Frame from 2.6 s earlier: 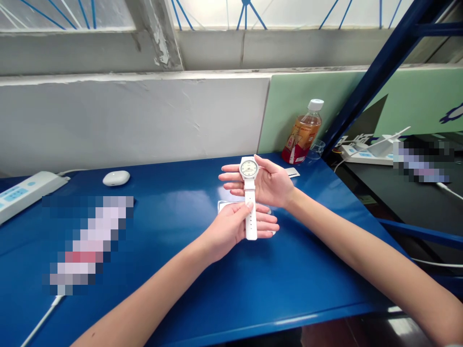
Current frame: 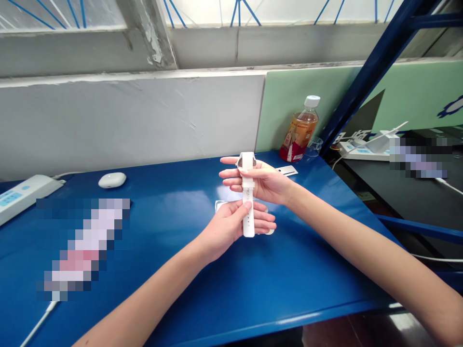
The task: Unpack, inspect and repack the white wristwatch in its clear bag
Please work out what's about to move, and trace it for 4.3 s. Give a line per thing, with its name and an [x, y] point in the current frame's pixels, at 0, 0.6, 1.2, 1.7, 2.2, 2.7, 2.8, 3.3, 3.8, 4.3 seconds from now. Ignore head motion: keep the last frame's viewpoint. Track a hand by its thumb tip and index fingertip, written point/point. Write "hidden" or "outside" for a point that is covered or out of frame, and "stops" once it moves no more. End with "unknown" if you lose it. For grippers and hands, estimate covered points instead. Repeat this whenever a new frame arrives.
white wristwatch: [247, 181] [250, 180] [240, 176] [248, 185] [249, 186] [249, 186] [249, 185] [248, 184] [241, 183] [240, 176]
left hand: [258, 200]/[266, 210] [255, 199]/[267, 209] [251, 191]/[253, 185] [256, 194]/[263, 209] [260, 196]/[263, 211] [258, 195]/[262, 211] [258, 194]/[262, 210] [257, 194]/[260, 208] [236, 184]/[251, 204] [241, 181]/[249, 185]
right hand: [239, 172]/[224, 161] [246, 158]/[234, 160] [239, 174]/[244, 172] [249, 149]/[224, 165] [246, 146]/[221, 175] [245, 148]/[221, 174] [245, 147]/[221, 173] [246, 149]/[223, 169] [251, 170]/[226, 160] [241, 169]/[233, 164]

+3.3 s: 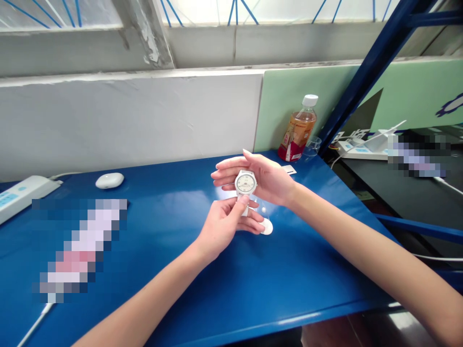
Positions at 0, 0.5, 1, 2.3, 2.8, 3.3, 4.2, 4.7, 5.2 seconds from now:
white wristwatch: [245, 184] [238, 182] [237, 176] [257, 197] [253, 200] [250, 202] [248, 198] [248, 199] hidden
clear plastic bag with white card and round tag: [241, 213] [241, 213] [241, 213] [235, 213] [231, 203] stops
left hand: [255, 194]/[258, 208] [233, 184]/[248, 204] [238, 180]/[247, 185] [239, 226]/[237, 200] [233, 215]/[233, 196] stops
right hand: [243, 149]/[220, 169] [248, 170]/[223, 160] [239, 168]/[230, 164] [263, 190]/[256, 189] [260, 191]/[257, 195] [253, 193]/[256, 191] [256, 201]/[250, 199] [256, 203]/[252, 200] [256, 209]/[241, 193]

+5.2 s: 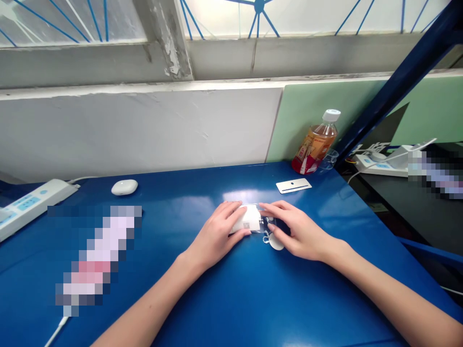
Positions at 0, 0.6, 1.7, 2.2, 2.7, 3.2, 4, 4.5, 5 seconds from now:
clear plastic bag with white card and round tag: [250, 218] [252, 218] [250, 220] [250, 220] [250, 221] [250, 220] [256, 224] [265, 231] [264, 234]
left hand: [248, 230]/[249, 211] [249, 234]/[251, 208] [250, 234]/[250, 209] [250, 233]/[249, 208] [249, 232]/[251, 209] [250, 233]/[250, 209] [255, 239]/[261, 210] [248, 225]/[248, 219] [240, 222]/[243, 225]
right hand: [272, 226]/[257, 208] [279, 209]/[272, 202] [264, 233]/[253, 213] [263, 237]/[252, 218] [260, 242]/[251, 218] [263, 231]/[253, 215] [274, 217]/[264, 213] [272, 209]/[270, 209] [272, 209]/[273, 211]

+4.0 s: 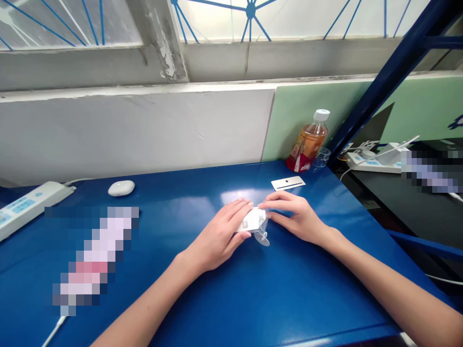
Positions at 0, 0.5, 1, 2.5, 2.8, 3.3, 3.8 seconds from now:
clear plastic bag with white card and round tag: [251, 220] [260, 226] [260, 230] [256, 232] [258, 231] [256, 230] [255, 228]
left hand: [250, 234]/[256, 206] [243, 221]/[244, 216] [236, 219]/[239, 222] [238, 224]/[242, 215] [237, 228]/[241, 214] [252, 254]/[248, 204] [251, 260]/[243, 203]
right hand: [268, 213]/[259, 209] [266, 205]/[264, 206] [267, 206]/[268, 208] [267, 207]/[267, 210] [269, 209]/[265, 203] [268, 243]/[254, 202] [270, 255]/[257, 199]

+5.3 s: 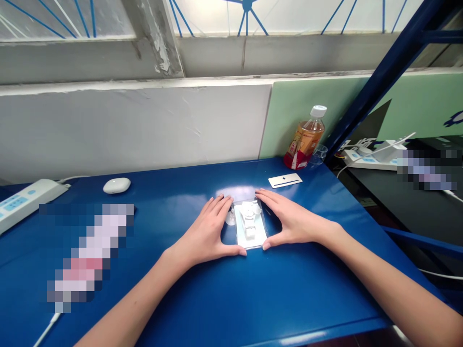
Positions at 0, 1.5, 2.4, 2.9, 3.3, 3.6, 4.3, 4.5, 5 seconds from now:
left hand: [247, 258]/[236, 199] [248, 256]/[237, 199] [229, 217]/[231, 198] [239, 242]/[235, 206] [237, 242]/[233, 207] [238, 244]/[233, 208] [238, 244]/[234, 205] [240, 247]/[237, 206] [235, 233]/[242, 213]
right hand: [265, 252]/[255, 195] [265, 251]/[254, 193] [263, 228]/[277, 222] [264, 236]/[254, 203] [269, 241]/[258, 202] [268, 242]/[259, 205] [269, 243]/[261, 207] [269, 242]/[260, 207] [267, 237]/[258, 206]

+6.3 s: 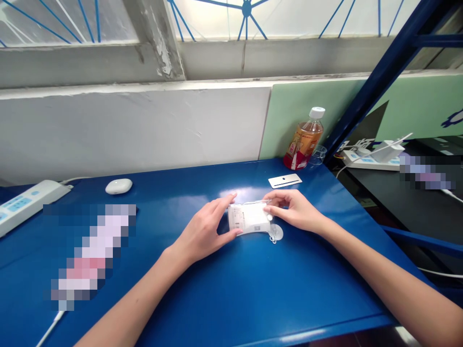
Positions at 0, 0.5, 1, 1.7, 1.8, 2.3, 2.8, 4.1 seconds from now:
left hand: [238, 228]/[238, 194] [240, 237]/[238, 206] [240, 240]/[235, 207] [240, 241]/[234, 207] [240, 241]/[234, 207] [241, 236]/[238, 207] [244, 238]/[238, 208] [246, 237]/[240, 211]
right hand: [263, 209]/[263, 207] [265, 217]/[259, 206] [263, 238]/[254, 207] [263, 236]/[255, 201] [264, 235]/[255, 201] [260, 228]/[257, 209] [263, 226]/[257, 209] [277, 221]/[256, 210]

